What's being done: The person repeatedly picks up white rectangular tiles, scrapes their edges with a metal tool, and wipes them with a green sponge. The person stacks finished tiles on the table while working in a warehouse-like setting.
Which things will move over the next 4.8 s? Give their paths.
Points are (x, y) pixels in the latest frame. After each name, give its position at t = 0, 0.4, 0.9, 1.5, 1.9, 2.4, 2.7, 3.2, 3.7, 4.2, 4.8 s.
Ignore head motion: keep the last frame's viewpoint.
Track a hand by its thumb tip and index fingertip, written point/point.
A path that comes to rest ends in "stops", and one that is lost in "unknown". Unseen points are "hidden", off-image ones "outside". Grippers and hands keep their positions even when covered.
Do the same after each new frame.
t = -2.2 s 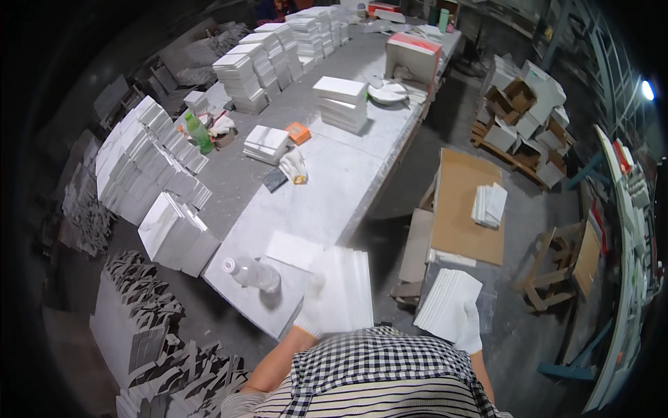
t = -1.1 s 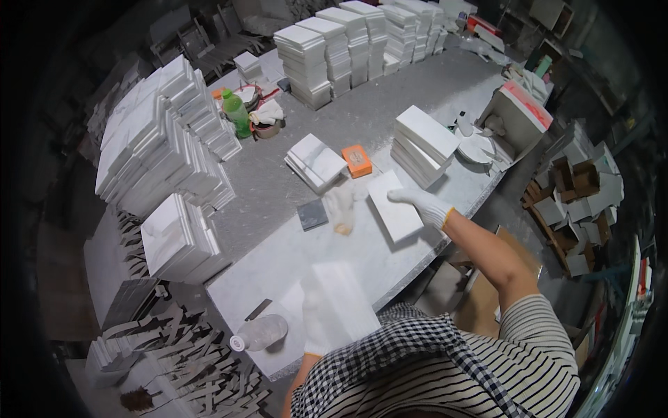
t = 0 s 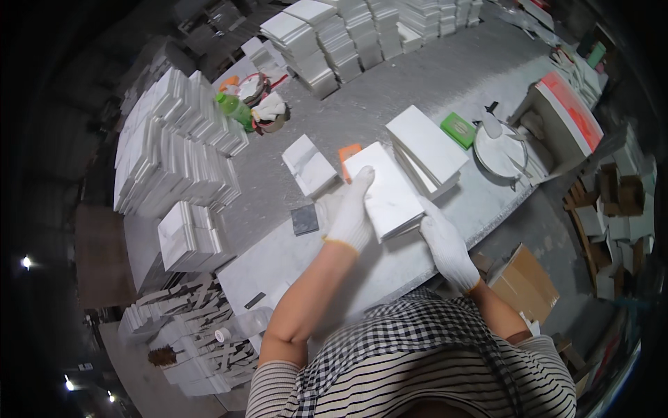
stack of white veined marble tiles: (384, 192) (403, 173) (394, 181) stops
stack of white marble tiles: (402, 230) (389, 198) stops
white rectangular marble tile: (383, 187) (405, 166) (394, 174) (394, 174) (394, 174) (394, 174) (394, 174) (394, 174) (394, 174) (394, 174) (390, 169)
left hand: (369, 173)/(376, 170) (400, 157)/(381, 157) (375, 188)/(367, 178) (380, 192)/(384, 194) (380, 198)/(389, 204) (381, 206)/(385, 204) (385, 206)/(386, 200) (387, 209)/(384, 202) (380, 215)/(379, 207) (360, 224)/(368, 222) (394, 193)/(355, 174)
right hand: (423, 221)/(418, 201) (408, 195)/(408, 188) (378, 207)/(384, 199) (387, 212)/(395, 208) (411, 215)/(418, 212) (422, 220)/(425, 205) (425, 218)/(427, 204) (424, 220)/(426, 204) (416, 226)/(417, 210) (415, 230)/(417, 214) (433, 220)/(430, 208)

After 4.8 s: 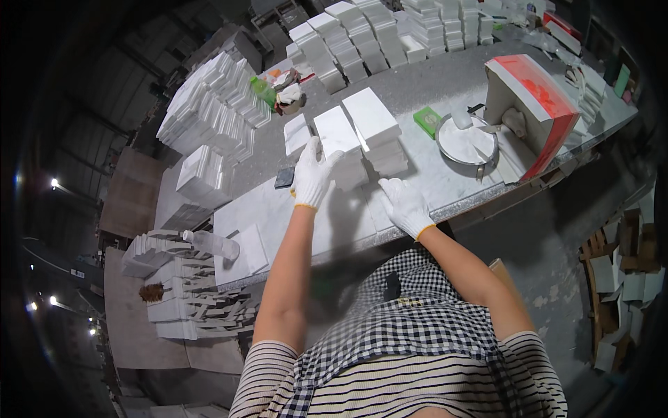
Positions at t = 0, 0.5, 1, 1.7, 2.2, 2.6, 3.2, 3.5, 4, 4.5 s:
white rectangular marble tile: (336, 132) (330, 129) (324, 138) (319, 217) (315, 234) (319, 242) (307, 247) (304, 248) (311, 243) (313, 243)
left hand: (340, 153)/(317, 138) (312, 138)/(318, 146) (314, 146)/(320, 154) (317, 237)/(325, 239) (341, 242)/(292, 216) (344, 246)/(291, 223) (318, 231)/(300, 229) (306, 228)/(300, 229) (272, 236)/(296, 227) (298, 235)/(308, 227)
right hand: (385, 195)/(384, 183) (386, 196)/(385, 183) (388, 197)/(385, 184) (330, 231)/(331, 227) (336, 253)/(335, 240) (336, 254)/(330, 242) (337, 277)/(338, 261) (333, 271)/(331, 257) (340, 252)/(338, 260) (344, 242)/(339, 256)

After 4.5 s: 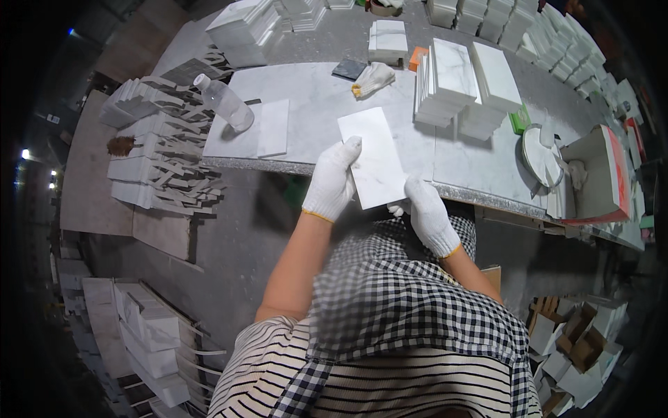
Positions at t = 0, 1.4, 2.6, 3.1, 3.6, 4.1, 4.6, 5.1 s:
left hand: (355, 139)/(366, 136) (344, 139)/(354, 134) (345, 149)/(360, 144) (345, 143)/(355, 136) (342, 140)/(352, 131) (342, 141)/(351, 134) (348, 144)/(356, 135) (392, 163)/(357, 132)
right hand: (409, 176)/(387, 186) (375, 192)/(384, 176) (397, 176)/(388, 174) (382, 191)/(387, 176) (388, 187)/(391, 171) (425, 164)/(406, 166) (391, 187)/(387, 188) (384, 201)/(387, 188)

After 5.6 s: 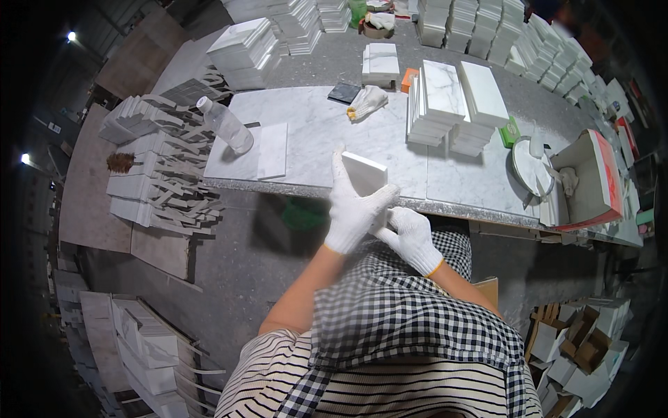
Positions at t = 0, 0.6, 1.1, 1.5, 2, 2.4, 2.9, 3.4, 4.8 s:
white rectangular marble tile: (365, 181) (357, 192) (361, 196) (362, 198) (370, 204) (384, 212) (378, 202) (360, 190) (424, 192)
left hand: (394, 189)/(337, 149) (375, 173)/(353, 159) (363, 168)/(353, 163) (361, 169)/(356, 163) (366, 171)/(367, 170) (386, 184)/(383, 178) (377, 180)/(370, 171) (354, 168)/(347, 162) (432, 210)/(418, 158)
right hand: (372, 229)/(377, 219) (369, 237)/(370, 221) (370, 236)/(372, 217) (383, 224)/(379, 215) (383, 214)/(382, 209) (400, 192)/(396, 201) (398, 203)/(394, 207) (393, 229)/(390, 225) (426, 215)/(430, 197)

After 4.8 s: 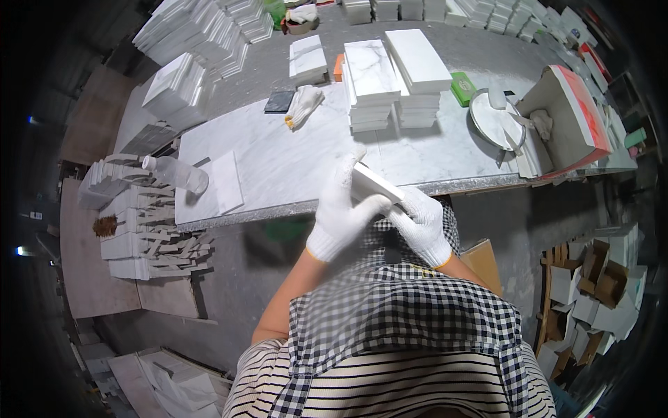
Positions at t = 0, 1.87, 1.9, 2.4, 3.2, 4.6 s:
white rectangular marble tile: (376, 186) hidden hidden (466, 135) (478, 119) (481, 118)
left hand: (389, 202)/(360, 152) (468, 187)/(459, 156) (469, 188)/(462, 157) (480, 154)/(448, 109) (492, 140)/(466, 96) (497, 139)/(467, 96)
right hand: (385, 209)/(385, 188) (516, 152)/(518, 151) (517, 152)/(519, 151) (516, 145)/(510, 143) (515, 143)/(508, 144) (522, 140)/(515, 135)

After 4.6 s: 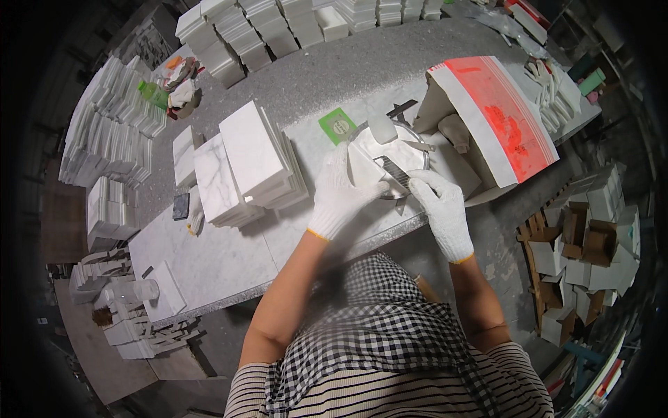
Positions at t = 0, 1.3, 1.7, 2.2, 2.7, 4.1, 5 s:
thin metal scraper blade: (397, 172) (396, 177) (394, 178) (396, 186) (406, 176) (396, 172) (384, 169)
right hand: (414, 184)/(408, 177) (417, 191)/(408, 187) (416, 187)/(405, 188) (412, 189)/(411, 188) (422, 185)/(413, 183) (414, 183)/(410, 174) (403, 173)/(394, 179)

